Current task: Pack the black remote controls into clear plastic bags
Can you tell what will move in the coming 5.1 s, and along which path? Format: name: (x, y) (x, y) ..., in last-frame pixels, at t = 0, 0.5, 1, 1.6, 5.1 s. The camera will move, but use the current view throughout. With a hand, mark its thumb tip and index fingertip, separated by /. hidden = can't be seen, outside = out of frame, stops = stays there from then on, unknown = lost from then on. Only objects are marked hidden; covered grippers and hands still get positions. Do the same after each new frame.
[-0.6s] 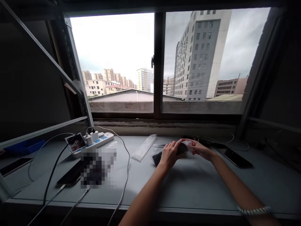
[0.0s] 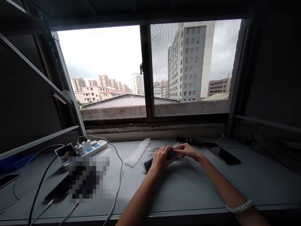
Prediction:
black remote in clear plastic bag: (171, 153) (174, 152) (177, 161) (172, 161) (168, 163)
left hand: (174, 158)/(171, 147) (173, 159)/(172, 147) (181, 170)/(177, 158) (169, 152)/(165, 151) (187, 168)/(190, 175)
right hand: (173, 150)/(173, 152) (179, 141)/(182, 146) (190, 141)/(190, 143) (187, 147)/(191, 140) (192, 147)/(192, 143)

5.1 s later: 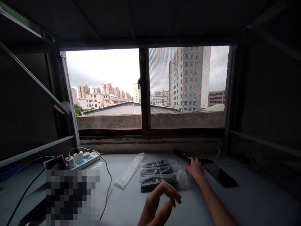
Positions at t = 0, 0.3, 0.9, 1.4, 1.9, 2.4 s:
black remote control: (184, 156) (184, 156) (188, 160) (188, 159) (187, 159) (184, 158)
empty clear plastic bag: (130, 171) (130, 171) (129, 174) (136, 177) (135, 171) (144, 167)
left hand: (173, 196)/(177, 204) (158, 160)/(159, 159) (141, 165)/(141, 160) (141, 168)/(141, 165) (137, 169)/(136, 166) (144, 162)/(148, 160)
right hand: (188, 164)/(189, 159) (188, 164)/(190, 158) (192, 163)/(196, 160) (191, 164)/(194, 160) (193, 167)/(191, 159) (191, 166)/(188, 159)

